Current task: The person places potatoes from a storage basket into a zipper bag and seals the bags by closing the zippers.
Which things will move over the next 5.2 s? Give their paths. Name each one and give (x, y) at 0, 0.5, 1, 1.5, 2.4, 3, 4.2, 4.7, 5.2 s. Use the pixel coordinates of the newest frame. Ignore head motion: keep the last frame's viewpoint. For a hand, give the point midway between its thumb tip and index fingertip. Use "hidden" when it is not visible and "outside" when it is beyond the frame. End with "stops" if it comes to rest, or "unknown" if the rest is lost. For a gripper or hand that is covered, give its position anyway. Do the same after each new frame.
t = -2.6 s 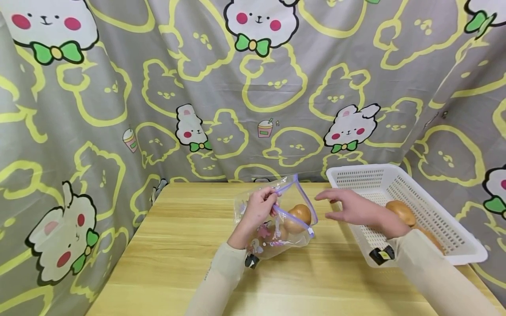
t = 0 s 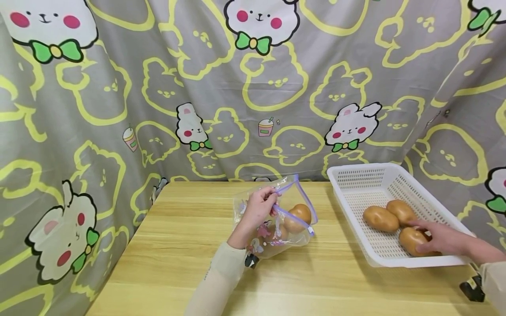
brown potato: (416, 241) (413, 239) (408, 223) (380, 215) (325, 209) (305, 211) (297, 208) (292, 214) (289, 213)
right hand: (415, 238) (412, 236) (405, 220) (376, 212) (322, 208) (306, 209) (299, 206) (307, 206) (337, 202)

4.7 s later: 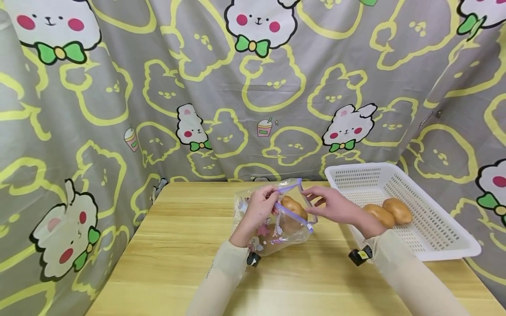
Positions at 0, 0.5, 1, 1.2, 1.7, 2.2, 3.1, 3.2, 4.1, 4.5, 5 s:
brown potato: (292, 209) (288, 208) (289, 209) (286, 210) (272, 221) hidden hidden hidden hidden hidden hidden
brown potato: (378, 217) (378, 217) (378, 217) (378, 217) (378, 217) (380, 217) (378, 217) (378, 218) (377, 223) (382, 228) (388, 217)
right hand: (305, 203) (334, 199) (371, 205) (378, 211) (386, 221) (384, 221) (382, 221) (381, 221) (382, 226) (387, 230) (392, 218)

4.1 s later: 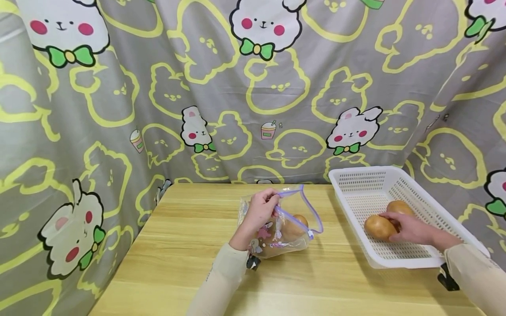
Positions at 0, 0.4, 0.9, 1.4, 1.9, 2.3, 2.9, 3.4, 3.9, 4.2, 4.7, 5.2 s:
brown potato: (381, 227) (387, 232) (393, 221) (376, 210) (353, 203) (337, 200) (316, 202) (307, 209) (302, 211) (299, 212) (295, 215) (291, 213)
right hand: (386, 231) (391, 234) (397, 222) (380, 212) (357, 204) (342, 200) (321, 201) (311, 209) (306, 211) (303, 211) (298, 216) (296, 214)

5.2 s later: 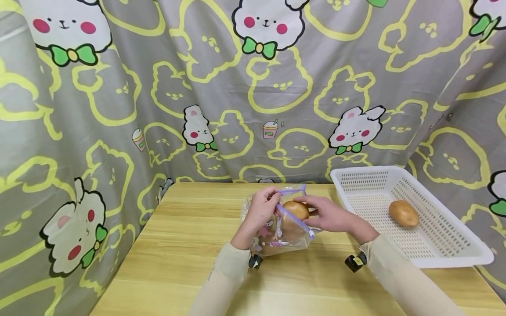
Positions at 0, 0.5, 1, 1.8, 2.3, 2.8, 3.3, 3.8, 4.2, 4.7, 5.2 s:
brown potato: (293, 212) (291, 212) (286, 212) (279, 212) stops
brown potato: (404, 213) (404, 213) (404, 213) (404, 213) (404, 213) (404, 213) (404, 213) (405, 213) (404, 213) (396, 214) (390, 214)
right hand: (298, 213) (296, 213) (295, 213) (329, 201) (363, 191) (386, 198) (396, 206) (399, 206) (398, 205) (392, 208) (385, 212)

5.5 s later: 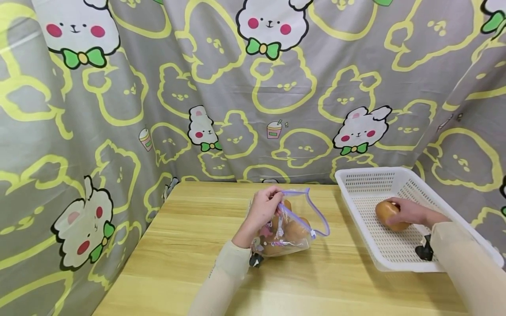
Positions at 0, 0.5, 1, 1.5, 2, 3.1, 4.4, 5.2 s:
brown potato: (392, 216) (380, 205) (365, 197) (350, 197) (335, 205) (316, 214) (299, 217) (293, 225)
right hand: (388, 215) (376, 204) (363, 198) (347, 200) (332, 206) (316, 214) (300, 219) (299, 221)

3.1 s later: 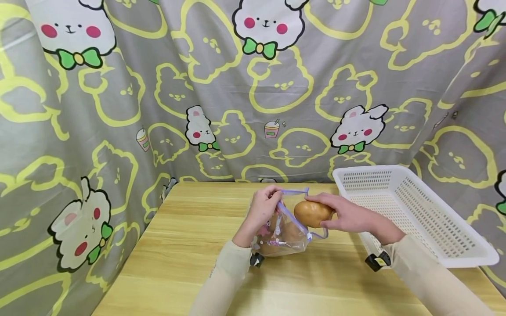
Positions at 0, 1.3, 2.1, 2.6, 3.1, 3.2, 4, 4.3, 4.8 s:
clear printed zipper bag with purple seal: (282, 225) (280, 224) (282, 223) (280, 222) (278, 220) (277, 219) (275, 212) stops
brown potato: (313, 213) (297, 216) (290, 224) (288, 224) (286, 223) (285, 223) (284, 211) (283, 210) (286, 206)
left hand: (284, 193) (282, 192) (282, 191) (280, 189) (277, 186) (275, 185) (265, 177) stops
right hand: (313, 213) (297, 218) (296, 220) (302, 214) (304, 228) (304, 227) (300, 216) (301, 209) (305, 201)

